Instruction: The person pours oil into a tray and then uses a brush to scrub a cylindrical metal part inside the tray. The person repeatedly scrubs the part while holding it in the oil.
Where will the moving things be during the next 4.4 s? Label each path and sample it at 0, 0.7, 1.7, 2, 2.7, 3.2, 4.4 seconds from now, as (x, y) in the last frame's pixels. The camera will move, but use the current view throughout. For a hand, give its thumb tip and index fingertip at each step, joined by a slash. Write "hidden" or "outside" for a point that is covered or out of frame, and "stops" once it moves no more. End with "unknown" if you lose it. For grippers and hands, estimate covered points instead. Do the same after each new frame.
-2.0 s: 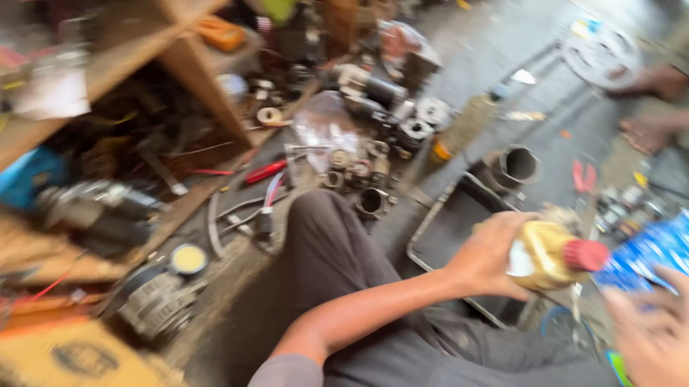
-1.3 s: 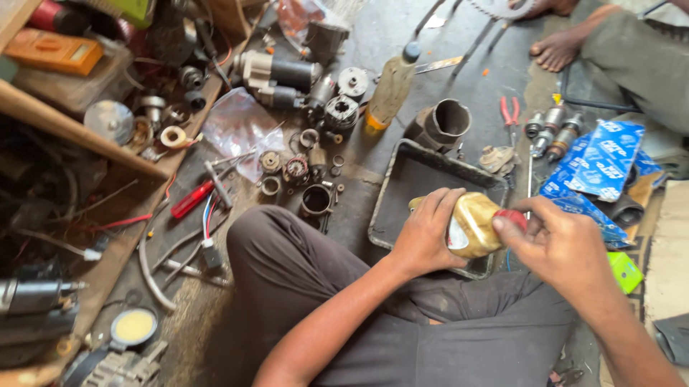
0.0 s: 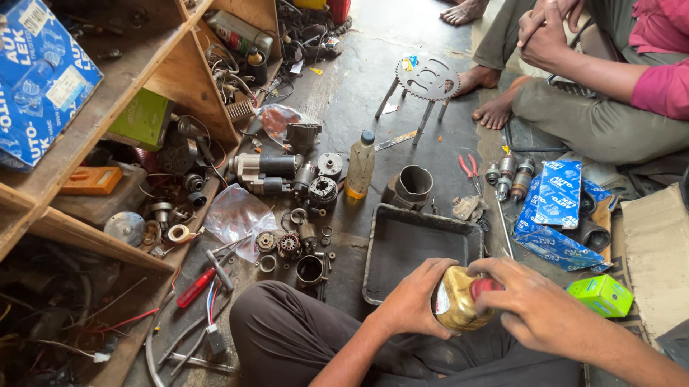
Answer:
gold plastic oil bottle: (458, 300) (459, 300) (459, 291) (470, 319) (487, 278) (479, 271) (487, 273)
red bottle cap: (486, 290) (486, 291) (530, 297) (507, 310) (532, 282) hidden hidden
left hand: (452, 335)/(455, 260) (453, 335)/(456, 262) (452, 328)/(456, 254) (460, 351)/(489, 279) (399, 244)/(393, 224) (368, 220)/(367, 214) (369, 220)/(366, 214)
right hand: (496, 315)/(478, 303) (481, 300)/(493, 271) (552, 300)/(532, 282) (486, 336)/(466, 277) (499, 301)/(504, 261) (490, 290)/(494, 255) (503, 293)/(502, 260)

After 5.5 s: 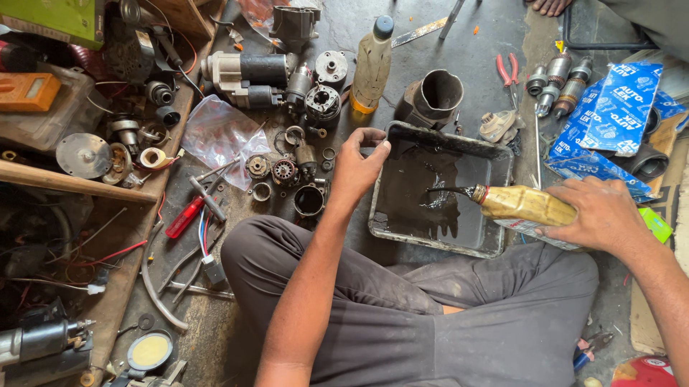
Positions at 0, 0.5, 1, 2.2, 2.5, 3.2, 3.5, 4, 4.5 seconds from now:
gold plastic oil bottle: (527, 210) (528, 210) (529, 211) (496, 254) (492, 279) (481, 283) (485, 277) stops
red bottle cap: hidden hidden hidden (600, 280) (585, 285) (555, 294) (553, 294) (555, 306) (543, 298)
left hand: (386, 143)/(381, 134) (386, 144)/(381, 136) (388, 144)/(383, 135) (472, 276)/(481, 227) (468, 298)/(492, 252) stops
right hand: (544, 232)/(549, 193) (545, 232)/(551, 193) (545, 235)/(551, 195) (618, 282)/(605, 241) (521, 296)/(525, 262) (557, 308)/(547, 300) (564, 293)/(567, 270) (553, 310)/(611, 267) (542, 307)/(571, 257)

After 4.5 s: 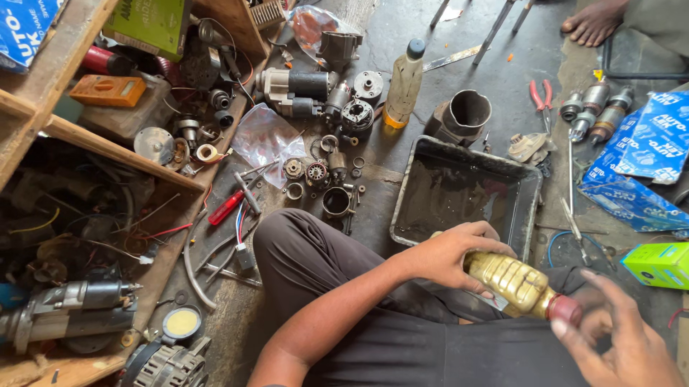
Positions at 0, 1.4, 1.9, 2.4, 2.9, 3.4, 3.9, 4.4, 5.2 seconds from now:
gold plastic oil bottle: (504, 284) (448, 233) (178, 226) (97, 312) (133, 297) (151, 281) stops
red bottle cap: (564, 312) (506, 233) (125, 200) (28, 328) (65, 315) (91, 296) stops
cylindrical metal housing: (336, 202) (336, 202) (336, 202) (336, 202) (336, 202) (388, 196) (439, 191) (447, 188) (454, 173)
small thin-handled brush: (574, 229) (574, 229) (574, 216) (563, 223) (550, 230) (537, 240) (476, 210) (477, 214) (478, 215)
left hand: (486, 299)/(512, 257) (445, 256)/(443, 216) (192, 241)/(140, 241) (119, 316)/(58, 363) (138, 305)/(78, 337) (354, 197)/(358, 181) (439, 205)/(419, 180) (432, 178)/(442, 200) (437, 169)/(456, 184)
right hand: (566, 325)/(600, 276) (492, 232)/(512, 221) (566, 224)/(591, 217) (514, 196)/(524, 193) (535, 214)/(553, 202) (539, 238)/(537, 235) (488, 218)/(488, 212) (486, 220)/(488, 215) (486, 223)/(488, 215)

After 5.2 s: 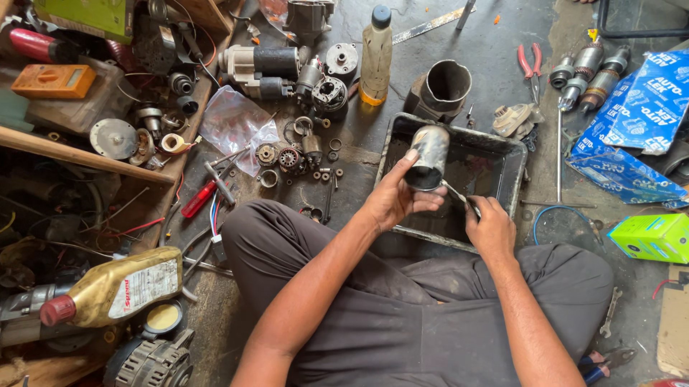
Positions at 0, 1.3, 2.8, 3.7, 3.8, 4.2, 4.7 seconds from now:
cylindrical metal housing: (427, 157) (441, 170) (451, 179) (443, 168) (441, 167) (444, 173) (445, 175)
small thin-handled brush: (461, 198) (466, 201) (451, 200) (466, 208) (466, 208) (481, 195) (469, 188)
left hand: (408, 154)/(432, 168) (437, 185)/(425, 160) (441, 203)/(432, 175) (449, 190)/(423, 159) (437, 191)/(423, 159) (440, 196)/(424, 168) (436, 199)/(429, 172)
right hand: (468, 206)/(470, 198) (468, 208)/(471, 201) (457, 213)/(456, 205) (467, 213)/(473, 208) (468, 214)/(474, 209) (482, 202)/(487, 196) (470, 192)/(470, 188)

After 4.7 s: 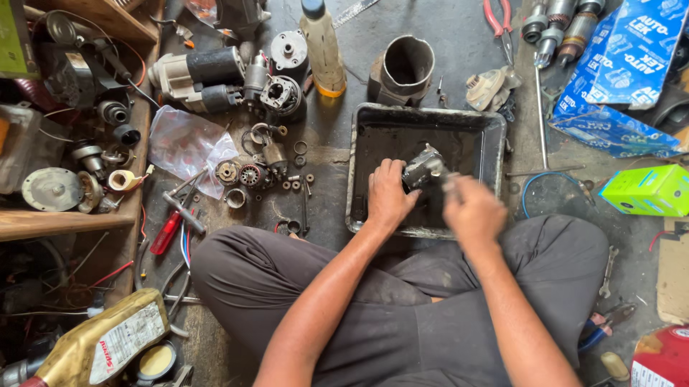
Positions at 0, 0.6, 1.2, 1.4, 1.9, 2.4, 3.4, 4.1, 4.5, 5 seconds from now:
small thin-handled brush: (449, 183) (430, 190) (421, 190) (418, 197) (475, 189) (455, 185) (443, 182) (425, 192) (437, 194) (422, 189)
left hand: (418, 193)/(405, 166) (415, 193)/(403, 161) (419, 193)/(403, 161) (415, 191)/(404, 163) (431, 186)/(400, 161) (416, 191)/(397, 161) stops
right hand: (450, 185)/(451, 179) (437, 198)/(436, 192) (434, 200)/(434, 190) (429, 208)/(429, 197) (475, 195)/(482, 188) (457, 190)/(463, 187) (446, 190)/(442, 182) (439, 207)/(433, 189) (451, 200)/(456, 197) (437, 199)/(432, 188)

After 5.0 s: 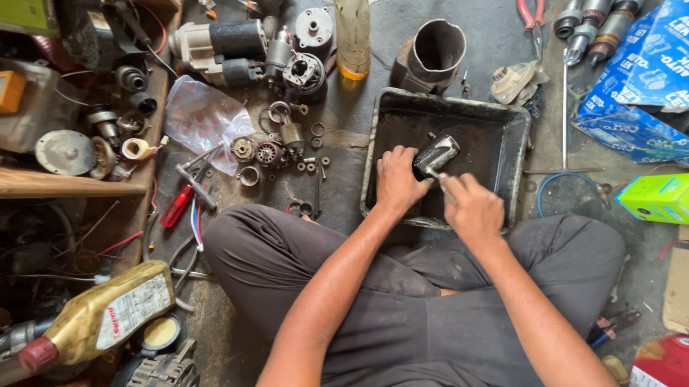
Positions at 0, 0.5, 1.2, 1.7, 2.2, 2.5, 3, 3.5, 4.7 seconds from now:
small thin-handled brush: (435, 174) (448, 165) (457, 164) (444, 169) (479, 181) (455, 187) (450, 190) (454, 173) (435, 179)
left hand: (430, 179)/(416, 152) (429, 181)/(417, 154) (432, 180)/(416, 151) (433, 182)/(417, 152) (430, 175)/(412, 148) (437, 168)/(418, 141) (437, 167)/(416, 145) (437, 176)/(421, 142) (423, 184)/(416, 146)
right hand: (450, 186)/(446, 174) (457, 177)/(450, 166) (463, 176)/(460, 168) (450, 178)/(446, 171) (481, 188)/(482, 179) (457, 192)/(458, 186) (452, 193)/(454, 186) (457, 178)/(456, 171) (444, 185)/(440, 173)

